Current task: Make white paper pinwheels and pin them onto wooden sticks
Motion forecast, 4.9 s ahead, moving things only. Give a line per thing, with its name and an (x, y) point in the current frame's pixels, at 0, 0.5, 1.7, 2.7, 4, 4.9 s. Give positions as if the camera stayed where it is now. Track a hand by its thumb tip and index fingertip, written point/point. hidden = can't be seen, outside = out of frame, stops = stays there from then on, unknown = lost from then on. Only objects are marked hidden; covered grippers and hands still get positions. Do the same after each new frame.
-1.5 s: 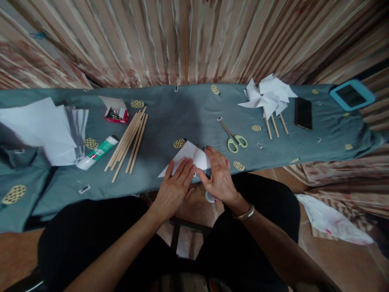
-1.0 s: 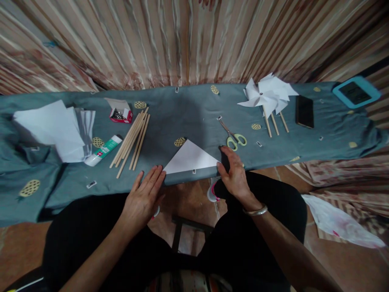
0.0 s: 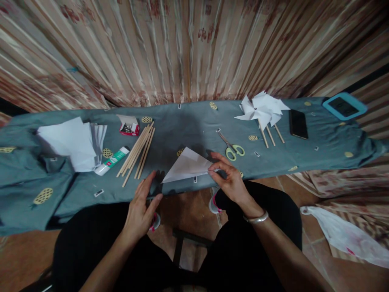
white creased paper square: (188, 165) (194, 169) (169, 145) (162, 119) (173, 125) (174, 126)
green-handled scissors: (231, 148) (231, 148) (230, 161) (200, 173) stops
left hand: (160, 193)/(155, 172) (185, 176)/(182, 179) (153, 151)/(151, 147) (150, 128)/(144, 122) (162, 132)/(157, 128) (162, 134)/(158, 129)
right hand: (209, 172)/(208, 172) (217, 164)/(214, 163) (234, 167)/(232, 160) (199, 181)/(188, 170) (200, 179)/(190, 171) (198, 183)/(190, 174)

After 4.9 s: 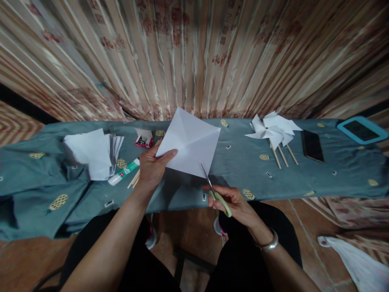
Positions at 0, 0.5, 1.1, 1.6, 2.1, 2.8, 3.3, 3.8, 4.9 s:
white creased paper square: (190, 143) (190, 143) (193, 145) (193, 146) (196, 149) (199, 152) (200, 153) (200, 153) (184, 148)
green-handled scissors: (214, 191) (213, 191) (214, 190) (213, 189) (214, 190) (215, 190) (215, 190) (216, 189) (229, 198)
left hand: (178, 150)/(174, 145) (178, 150)/(174, 143) (181, 153)/(178, 148) (181, 153)/(178, 149) (185, 157)/(181, 150) (188, 159)/(184, 154) (189, 160)/(185, 156) (189, 161)/(186, 157) (174, 155)/(169, 149)
right hand: (211, 204)/(202, 192) (209, 204)/(201, 191) (209, 203)/(202, 191) (209, 202)/(203, 192) (210, 201)/(206, 195) (210, 200)/(208, 194) (211, 199)/(210, 196) (210, 201)/(212, 199) (228, 212)/(221, 202)

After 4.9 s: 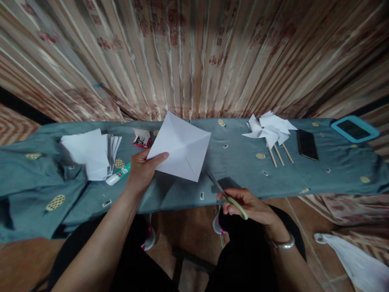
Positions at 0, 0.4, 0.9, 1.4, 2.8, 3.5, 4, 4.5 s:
white creased paper square: (181, 148) (195, 187) (216, 157) (195, 159) (185, 148) (186, 149) stops
green-handled scissors: (226, 196) (228, 176) (243, 164) (224, 170) (209, 196) stops
left hand: (172, 154)/(167, 149) (185, 182)/(182, 179) (188, 180)/(185, 158) (194, 169)/(189, 162) (184, 159)/(178, 150) stops
right hand: (225, 210)/(219, 201) (219, 186)/(221, 170) (227, 170)/(235, 163) (209, 177)/(214, 168) (201, 206)/(201, 202) (201, 206)/(201, 202) (201, 210)/(201, 202) (201, 210)/(201, 200)

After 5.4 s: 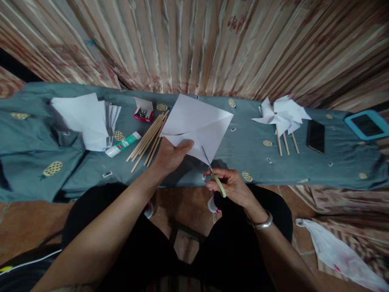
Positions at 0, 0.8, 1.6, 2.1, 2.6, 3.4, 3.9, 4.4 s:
white creased paper square: (196, 129) (199, 132) (201, 135) (202, 135) (201, 137) (189, 131) (207, 166) (222, 136)
green-handled scissors: (213, 174) (214, 173) (215, 172) (215, 172) (216, 172) (243, 168) (241, 158) (252, 152)
left hand: (193, 141)/(188, 136) (197, 144)/(192, 143) (200, 149)/(197, 141) (200, 149)/(198, 142) (200, 150)/(197, 142) (186, 142)/(182, 129) (198, 167)/(200, 162) (197, 145)/(208, 143)
right hand: (204, 187)/(204, 178) (204, 184)/(204, 178) (205, 183)/(204, 179) (206, 182)/(205, 180) (206, 182)/(205, 179) (233, 176)/(228, 170) (227, 167)/(226, 159) (235, 150)/(238, 149)

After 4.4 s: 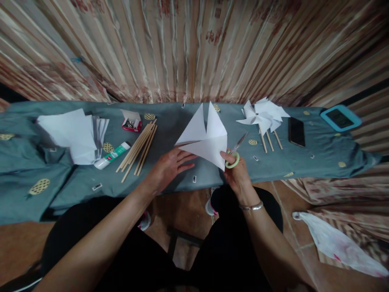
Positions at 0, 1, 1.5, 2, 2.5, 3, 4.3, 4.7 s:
white creased paper square: (207, 140) (177, 135) (172, 128) stops
green-handled scissors: (235, 152) (211, 163) (198, 181) stops
left hand: (179, 151)/(193, 148) (168, 141)/(170, 137) (161, 135)/(162, 130) (166, 137)/(165, 131) stops
right hand: (218, 152)/(223, 151) (199, 166)/(199, 163) (192, 190)/(188, 187) (191, 187)/(187, 187) (191, 186)/(187, 186) (189, 188)/(188, 185) (187, 192)/(189, 186) (186, 191)/(188, 185)

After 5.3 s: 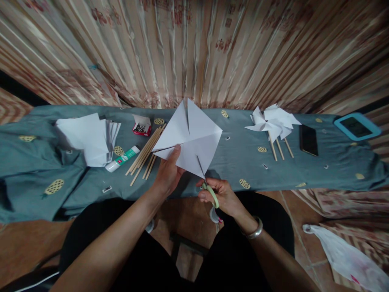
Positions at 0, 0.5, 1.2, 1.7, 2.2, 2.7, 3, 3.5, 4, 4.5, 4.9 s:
white creased paper square: (189, 140) (191, 141) (193, 143) (194, 146) (195, 146) (195, 146) (195, 146) (196, 146) (196, 146) (180, 139) (199, 170)
green-handled scissors: (207, 184) (207, 184) (207, 183) (208, 183) (208, 183) (208, 183) (208, 182) (208, 182) (208, 182) (215, 196) (244, 165)
left hand: (181, 144)/(182, 140) (182, 146)/(183, 141) (183, 148)/(185, 143) (186, 149)/(187, 146) (186, 149)/(188, 148) (186, 149)/(189, 148) (187, 149)/(188, 148) (188, 149)/(189, 149) (188, 149)/(190, 150) (171, 141)/(171, 135) (191, 164)/(191, 161)
right hand: (196, 196)/(197, 189) (196, 197)/(198, 189) (197, 195)/(198, 190) (196, 196)/(198, 189) (196, 195)/(197, 190) (197, 193)/(197, 189) (197, 193)/(197, 190) (197, 194)/(198, 191) (197, 194)/(198, 189) (211, 208)/(208, 203) (228, 172)/(232, 162)

